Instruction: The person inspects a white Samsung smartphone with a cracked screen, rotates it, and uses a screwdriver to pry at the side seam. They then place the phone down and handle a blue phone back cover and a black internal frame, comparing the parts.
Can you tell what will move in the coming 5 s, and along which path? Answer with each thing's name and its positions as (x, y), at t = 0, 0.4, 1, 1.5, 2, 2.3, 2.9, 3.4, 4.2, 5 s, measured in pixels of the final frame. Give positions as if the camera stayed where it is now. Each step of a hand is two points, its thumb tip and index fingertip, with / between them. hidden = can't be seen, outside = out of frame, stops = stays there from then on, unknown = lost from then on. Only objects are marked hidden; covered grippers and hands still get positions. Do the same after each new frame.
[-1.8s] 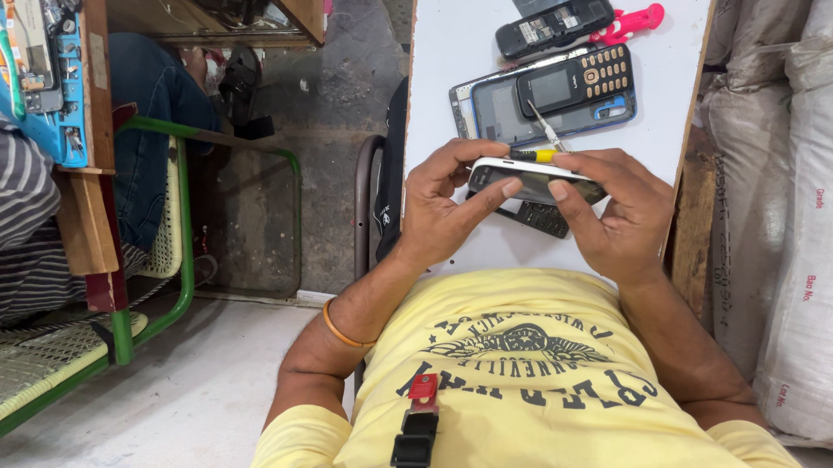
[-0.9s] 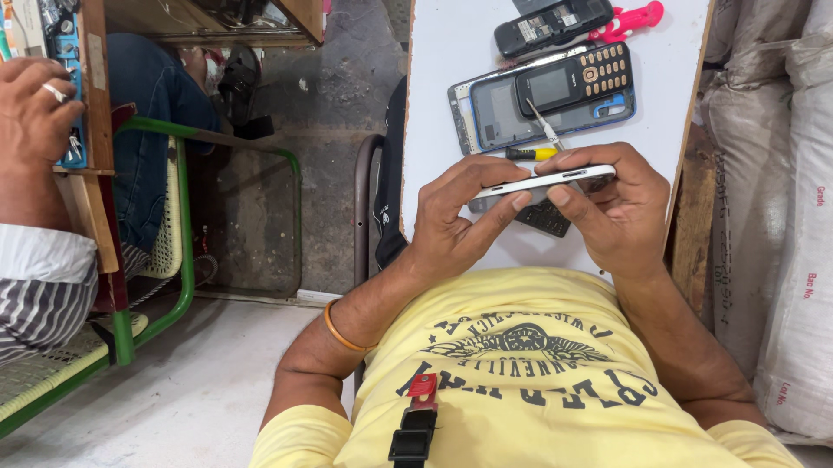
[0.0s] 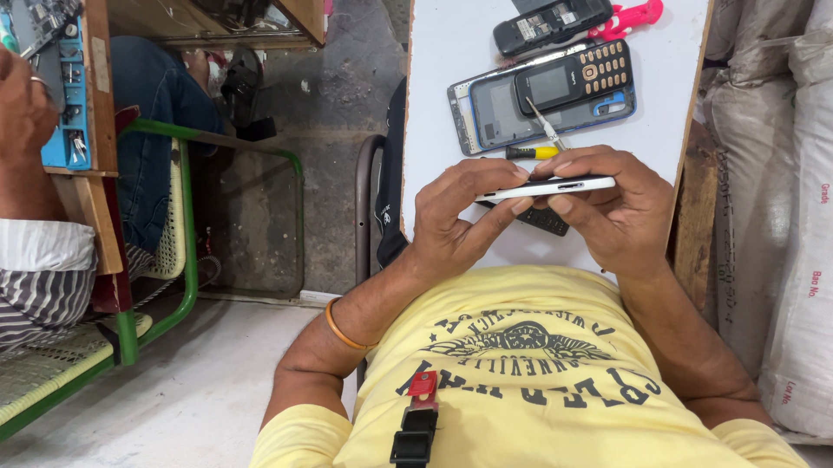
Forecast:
white and black Samsung smartphone: (547, 189) (550, 200) (549, 199) (538, 191) (540, 148) (519, 145) (528, 152) (532, 155) (526, 166) (489, 151)
left hand: (524, 205)/(517, 179) (530, 217)/(526, 188) (531, 218)/(521, 185) (529, 217)/(497, 170) (500, 179)/(498, 119) (487, 163)/(493, 135) (496, 170)/(502, 146) (493, 162)/(492, 127) (515, 175)/(507, 125) (477, 155)/(483, 113)
right hand: (556, 196)/(566, 171) (557, 215)/(570, 187) (555, 215)/(570, 189) (551, 222)/(575, 201) (517, 210)/(537, 188) (516, 216)/(528, 198) (563, 173)/(583, 120) (556, 186)/(571, 143) (523, 213)/(545, 152) (567, 197)/(578, 154)

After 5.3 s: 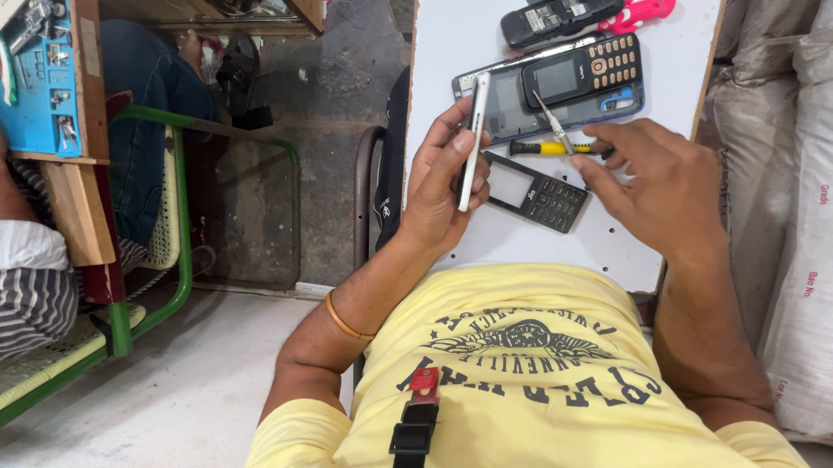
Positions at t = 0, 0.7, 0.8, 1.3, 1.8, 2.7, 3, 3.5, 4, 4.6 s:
white and black Samsung smartphone: (474, 140) (486, 148) (489, 150) (497, 163) stops
silver precision screwdriver: (568, 146) (584, 125) (592, 144) (664, 198) (586, 219) (591, 231) (589, 226) (578, 237) (570, 239) (568, 240)
left hand: (465, 138)/(475, 103) (473, 135)/(484, 105) (476, 137)/(489, 106) (486, 149)/(508, 124) (495, 157)/(511, 122) (499, 163)/(504, 121) (498, 162)/(499, 119) (503, 161)/(505, 121) (496, 155)/(501, 118) (497, 158)/(498, 115)
right hand: (578, 161)/(592, 130) (592, 144)/(569, 127) (609, 157)/(585, 141) (667, 216)/(642, 193) (560, 206)/(571, 194) (560, 212)/(573, 201) (558, 210)/(571, 202) (551, 210)/(561, 203) (541, 218)/(551, 209) (535, 211)/(545, 206)

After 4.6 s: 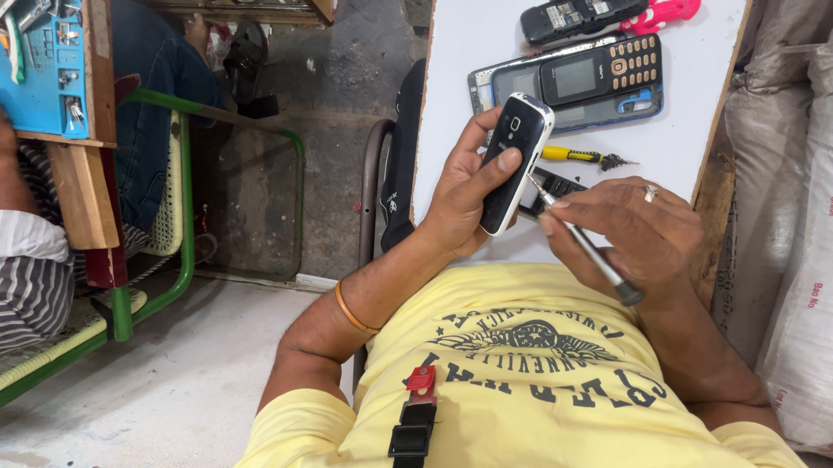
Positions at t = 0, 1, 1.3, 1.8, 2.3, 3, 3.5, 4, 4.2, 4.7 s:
white and black Samsung smartphone: (515, 162) (534, 178) (534, 175) (534, 168) (524, 166) (522, 177) (542, 181) (538, 179) (531, 169) (501, 45)
silver precision screwdriver: (582, 239) (599, 237) (609, 237) (609, 246) (600, 248) (639, 192) (633, 192) (632, 199) (634, 200) (628, 222)
left hand: (511, 155)/(513, 112) (542, 226)/(561, 123) (542, 221)/(551, 116) (549, 222)/(540, 114) (550, 215)/(516, 102) (497, 177)/(557, 171) (520, 181)/(551, 177) (475, 175)/(539, 182) (464, 156)/(534, 180) (368, 63)/(523, 9)
right hand: (548, 209)/(560, 204) (563, 204)/(577, 188) (571, 209)/(586, 189) (571, 209)/(583, 197) (565, 210)/(577, 198) (600, 168)/(605, 155) (596, 171)/(601, 152) (594, 172)/(593, 158) (597, 177)/(593, 159) (584, 197)/(582, 180)

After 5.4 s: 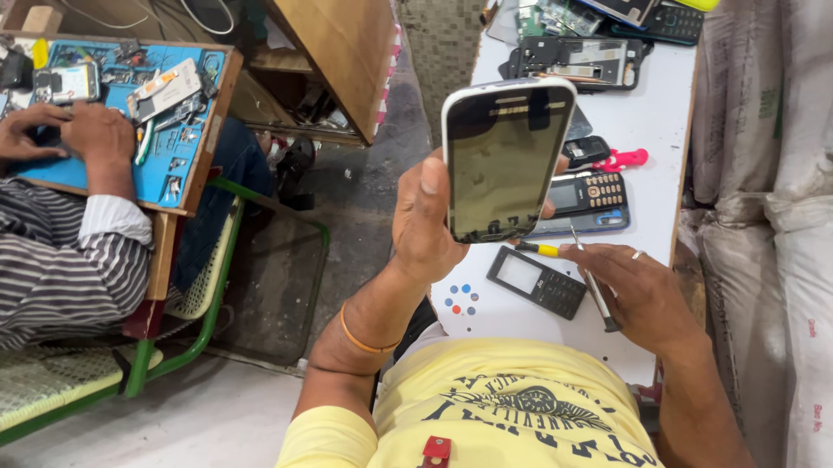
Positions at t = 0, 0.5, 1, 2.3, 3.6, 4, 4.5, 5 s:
white and black Samsung smartphone: (506, 160) (506, 165) (543, 158) (557, 258) (467, 225) (483, 230) (477, 228) (474, 225)
silver precision screwdriver: (592, 278) (611, 271) hidden hidden hidden hidden (584, 275) (584, 275)
black feature phone with open back: (584, 151) (584, 151) (584, 151) (584, 151) (584, 151) (584, 151) (584, 151) (604, 117)
left hand: (426, 168)/(516, 143) (433, 173)/(529, 136) (465, 163)/(556, 133) (541, 248)/(550, 234) (431, 206)/(489, 188) (461, 218)/(499, 195) (438, 213)/(505, 194) (436, 211)/(500, 193)
right hand: (594, 281)/(567, 248) (618, 259)/(606, 246) (588, 261)/(580, 246) (574, 291)/(572, 259) (583, 260)/(586, 243) (584, 258)/(590, 245) (605, 207)/(614, 201) (637, 139)/(640, 134)

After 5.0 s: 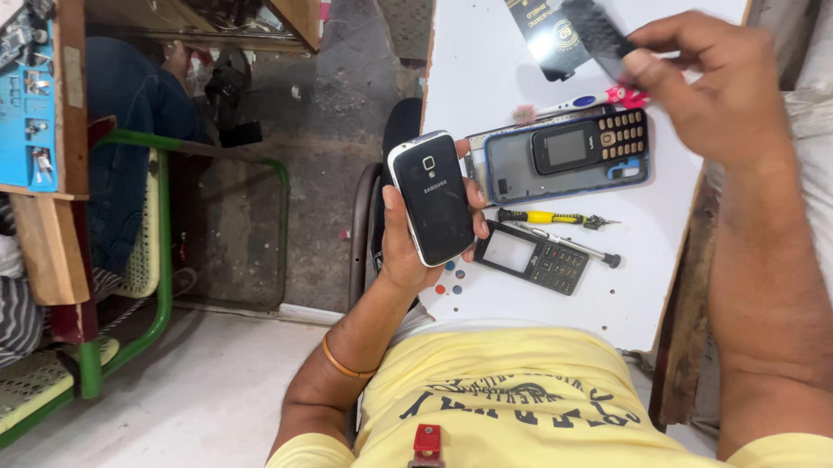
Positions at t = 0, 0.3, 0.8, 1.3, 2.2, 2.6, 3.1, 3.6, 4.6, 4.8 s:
white and black Samsung smartphone: (432, 199) (430, 201) (430, 196) (428, 193) (423, 192) (425, 193) (424, 192) (431, 189) (474, 153) (494, 155)
black feature phone with open back: (601, 36) (650, 25) (601, 33) stops
pink and white toothbrush: (607, 99) (607, 99) (612, 95) (603, 78) (617, 49) stops
blue phone back cover: (553, 173) (553, 173) (553, 173) (553, 173) (565, 116) (566, 96) (566, 105) (554, 103) (590, 118) (607, 90)
black phone with gold keypad: (590, 142) (590, 142) (590, 142) (590, 142) (588, 110) (590, 95) (590, 122) (577, 114) (624, 123) (628, 98)
black and silver internal phone frame: (476, 166) (476, 166) (476, 166) (476, 166) (476, 166) (519, 126) (507, 112) (492, 108) (547, 161) (570, 168)
left hand: (378, 191)/(463, 148) (373, 192)/(461, 149) (376, 188)/(461, 147) (379, 187)/(454, 142) (374, 189)/(446, 138) (374, 187)/(445, 138) (376, 188)/(445, 138) (390, 188)/(447, 137) (473, 142)/(486, 107) (511, 150)/(510, 116)
right hand: (643, 60)/(646, 52) (684, 38)/(679, 35) (612, 82)/(618, 70) (600, 84)/(613, 70) (565, 189)/(566, 120) (561, 160)/(560, 122) (581, 149)/(568, 100) (554, 144)/(554, 89) (609, 158)/(611, 71) (616, 129)/(626, 50)

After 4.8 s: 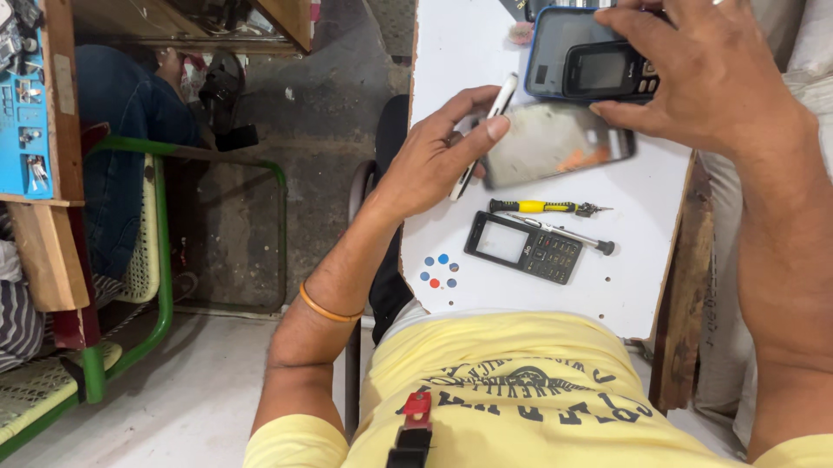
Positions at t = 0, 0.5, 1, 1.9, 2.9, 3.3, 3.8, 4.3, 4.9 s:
white and black Samsung smartphone: (484, 137) (482, 131) (440, 102) (430, 102) (447, 101) (490, 105) (496, 106) (570, 80) (609, 52)
blue phone back cover: (588, 56) (576, 99) (573, 58) (590, 57) stops
black phone with gold keypad: (616, 72) (597, 106) (590, 69) (562, 63) (565, 50) stops
left hand: (500, 129)/(500, 98) (493, 126)/(497, 99) (408, 89)/(461, 60) (385, 86)/(452, 55) (383, 69)/(503, 63) (429, 72)/(536, 70) (452, 92)/(512, 60) (526, 120)/(511, 48) outside
right hand: (607, 107)/(613, 25) (583, 144)/(579, 66) (574, 115)/(597, 45) (571, 96)/(588, 41) (650, 154)/(675, 125) (528, 172)/(543, 134) (522, 189)/(541, 139) (579, 130)/(593, 95) (632, 117)/(643, 79)

